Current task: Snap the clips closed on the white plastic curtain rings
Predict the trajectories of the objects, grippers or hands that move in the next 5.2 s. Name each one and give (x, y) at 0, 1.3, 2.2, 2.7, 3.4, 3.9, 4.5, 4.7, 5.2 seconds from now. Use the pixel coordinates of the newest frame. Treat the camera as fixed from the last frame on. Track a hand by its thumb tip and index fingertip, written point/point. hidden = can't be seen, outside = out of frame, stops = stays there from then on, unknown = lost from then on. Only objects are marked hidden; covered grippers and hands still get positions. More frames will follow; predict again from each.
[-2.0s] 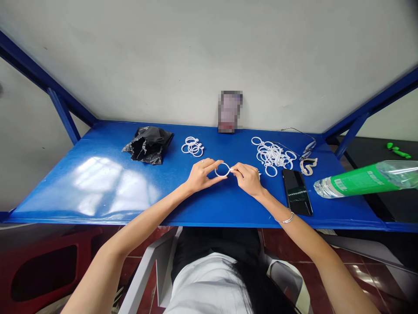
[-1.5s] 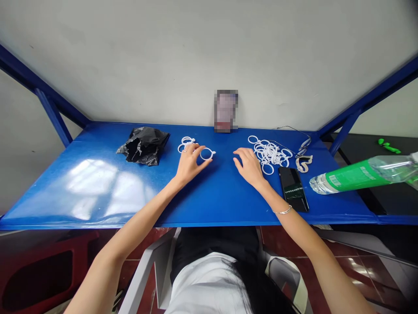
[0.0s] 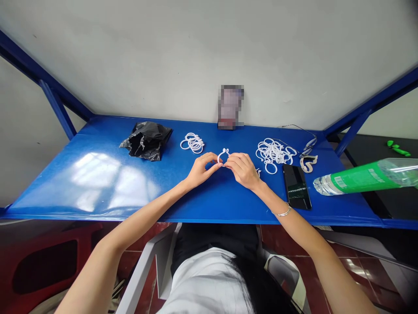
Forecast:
white plastic curtain ring: (223, 159) (220, 163) (219, 165) (220, 163) (220, 164) (221, 166) (221, 166) (221, 166) (201, 146)
left hand: (223, 164)/(221, 164) (225, 172)/(224, 154) (223, 171)/(223, 158) (224, 171)/(223, 155) (225, 173)/(221, 158) (225, 174)/(220, 161) (226, 174)/(220, 162) (226, 173)/(220, 162) (207, 151)/(202, 141)
right hand: (228, 166)/(222, 167) (229, 165)/(227, 164) (227, 166)/(226, 164) (228, 165)/(228, 165) (228, 166)/(228, 166) (228, 167)/(226, 168) (228, 167)/(227, 170) (229, 167)/(228, 170) (252, 157)/(247, 156)

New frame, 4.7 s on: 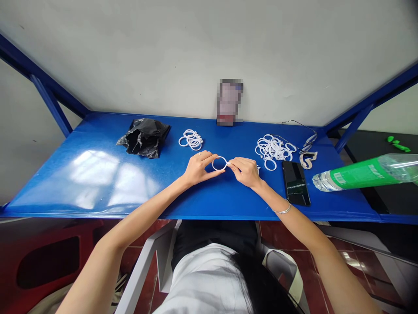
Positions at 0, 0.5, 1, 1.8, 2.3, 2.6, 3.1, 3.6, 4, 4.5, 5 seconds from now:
white plastic curtain ring: (219, 163) (200, 142) (192, 140) hidden hidden hidden hidden hidden hidden hidden hidden
white plastic curtain ring: hidden (252, 171) (248, 171) (228, 165) (220, 158) (220, 160) stops
left hand: (225, 170)/(219, 159) (206, 147)/(201, 138) (198, 144)/(191, 133) (225, 175)/(223, 168) (220, 166)/(216, 163) (221, 167)/(220, 160) (223, 170)/(222, 156) stops
right hand: (228, 164)/(227, 167) (252, 154)/(246, 152) (248, 165)/(248, 168) (228, 160)/(229, 159) (231, 162)/(226, 155) (229, 162)/(225, 159) (228, 163)/(224, 161) (228, 162)/(225, 160) (229, 161)/(226, 161) (229, 163)/(226, 163) (229, 163)/(228, 165)

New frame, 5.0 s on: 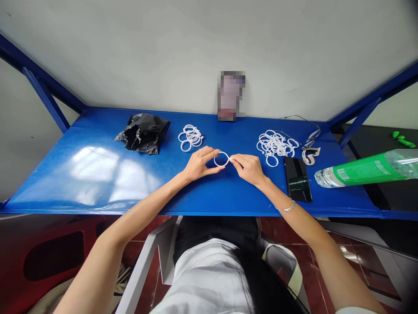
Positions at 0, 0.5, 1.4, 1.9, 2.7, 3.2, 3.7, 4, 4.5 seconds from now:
white plastic curtain ring: (221, 159) (221, 156) (194, 137) hidden hidden hidden hidden hidden hidden
left hand: (224, 167)/(223, 154) (224, 163)/(222, 147) (201, 142)/(195, 134) (200, 143)/(195, 133) (224, 169)/(225, 151) stops
right hand: (230, 160)/(229, 161) (231, 158)/(228, 156) (258, 144)/(262, 144) (261, 143)/(258, 143) (230, 161)/(223, 163) (227, 161)/(226, 155) (228, 159)/(228, 158) stops

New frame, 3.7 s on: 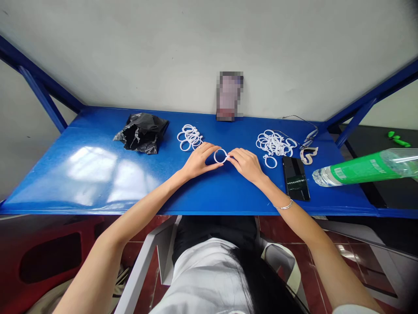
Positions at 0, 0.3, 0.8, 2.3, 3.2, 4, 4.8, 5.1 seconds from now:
white plastic curtain ring: (220, 156) (220, 156) (221, 157) (221, 159) (221, 156) (197, 145) hidden hidden
white plastic curtain ring: (270, 162) (270, 162) (270, 162) (270, 162) (270, 162) (270, 161) (242, 158) (222, 156)
left hand: (223, 164)/(222, 150) (223, 165)/(222, 151) (224, 166)/(222, 152) (224, 166)/(222, 154) (223, 163)/(222, 150) (194, 142)/(189, 135) (213, 151)/(211, 139) (225, 167)/(222, 149)
right hand: (227, 158)/(227, 157) (227, 158)/(228, 158) (228, 158)/(229, 159) (229, 158)/(230, 162) (228, 158)/(228, 158) (263, 151)/(268, 153) (239, 153)/(239, 154) (229, 157)/(229, 155)

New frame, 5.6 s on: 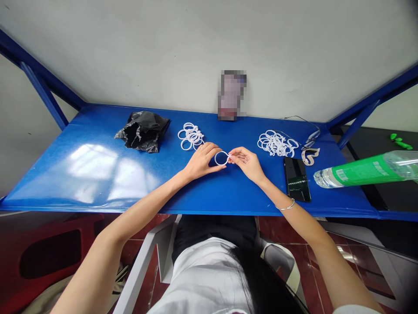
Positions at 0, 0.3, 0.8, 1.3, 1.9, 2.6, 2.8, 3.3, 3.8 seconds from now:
left hand: (226, 167)/(223, 154) (227, 164)/(222, 159) (223, 156)/(219, 169) (219, 150)/(216, 170) (228, 167)/(224, 157) (227, 170)/(218, 163) (228, 171)/(216, 165) stops
right hand: (229, 157)/(230, 155) (230, 157)/(230, 156) (229, 158)/(229, 158) (225, 163)/(223, 158) (228, 161)/(225, 159) (227, 162)/(227, 161) (227, 163)/(228, 163) (228, 163)/(230, 166) (228, 163)/(231, 168)

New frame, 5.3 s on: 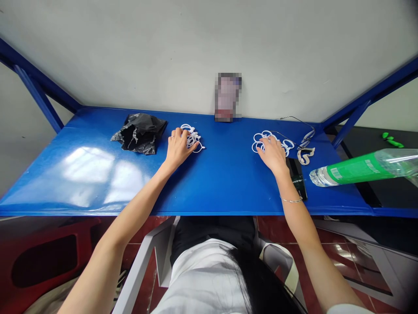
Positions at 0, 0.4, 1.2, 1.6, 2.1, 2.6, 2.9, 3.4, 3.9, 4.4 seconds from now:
white plastic curtain ring: hidden hidden hidden (229, 161) (221, 156) (220, 153) (218, 156) (217, 157) stops
left hand: (196, 143)/(190, 136) (198, 145)/(193, 138) (212, 154)/(214, 148) (222, 167)/(228, 158) (221, 163)/(217, 160) (220, 160)/(218, 152) (223, 166)/(219, 147) (222, 164)/(218, 152) (221, 165)/(218, 153) (222, 169)/(220, 156)
right hand: (258, 146)/(259, 140) (250, 148)/(248, 149) (251, 144)/(249, 145) (230, 154)/(229, 156) (227, 156)/(224, 151) (229, 154)/(226, 154) (228, 156)/(225, 156) (226, 158)/(223, 157) (225, 159)/(225, 161) (226, 160)/(226, 165)

